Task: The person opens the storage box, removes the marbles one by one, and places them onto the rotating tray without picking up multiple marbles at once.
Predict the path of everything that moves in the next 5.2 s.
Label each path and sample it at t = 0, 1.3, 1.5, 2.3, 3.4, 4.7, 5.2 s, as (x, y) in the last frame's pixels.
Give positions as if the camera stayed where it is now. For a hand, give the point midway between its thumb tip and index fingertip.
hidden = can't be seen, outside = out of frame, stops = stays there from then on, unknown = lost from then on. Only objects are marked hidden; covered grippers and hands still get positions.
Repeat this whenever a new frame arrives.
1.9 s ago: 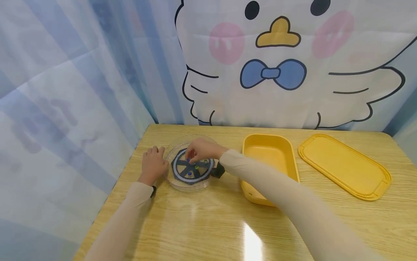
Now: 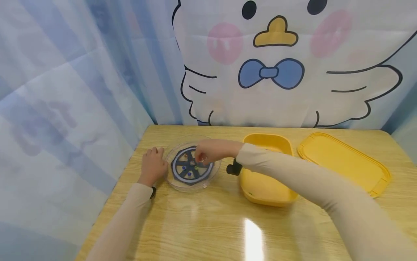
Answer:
green glass marble: hidden hidden hidden (253, 188) (239, 160) (193, 150) (193, 150)
right hand: (202, 164) (252, 192) (252, 194) (253, 188) (239, 163) (194, 149) (195, 150)

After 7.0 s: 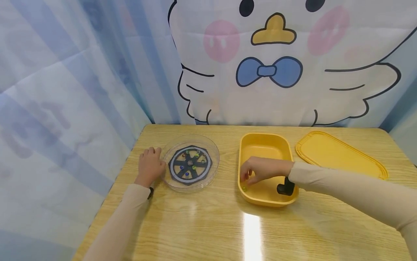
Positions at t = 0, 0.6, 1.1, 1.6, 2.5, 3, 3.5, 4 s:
right hand: (246, 184) (246, 190) (247, 192) (249, 189) (246, 191) (248, 194) (251, 197) (247, 187)

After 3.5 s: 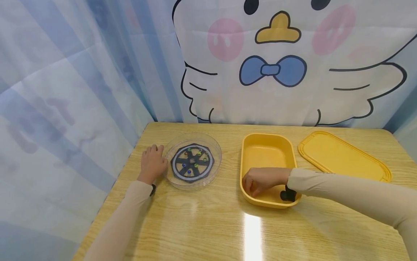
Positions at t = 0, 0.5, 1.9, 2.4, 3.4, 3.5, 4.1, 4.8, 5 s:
yellow-green glass marble: hidden (250, 185) (181, 154) (176, 159) (181, 161) stops
right hand: (252, 196) (249, 186) (184, 155) (178, 158) (186, 153) (190, 152) (247, 177) (268, 199) (264, 200)

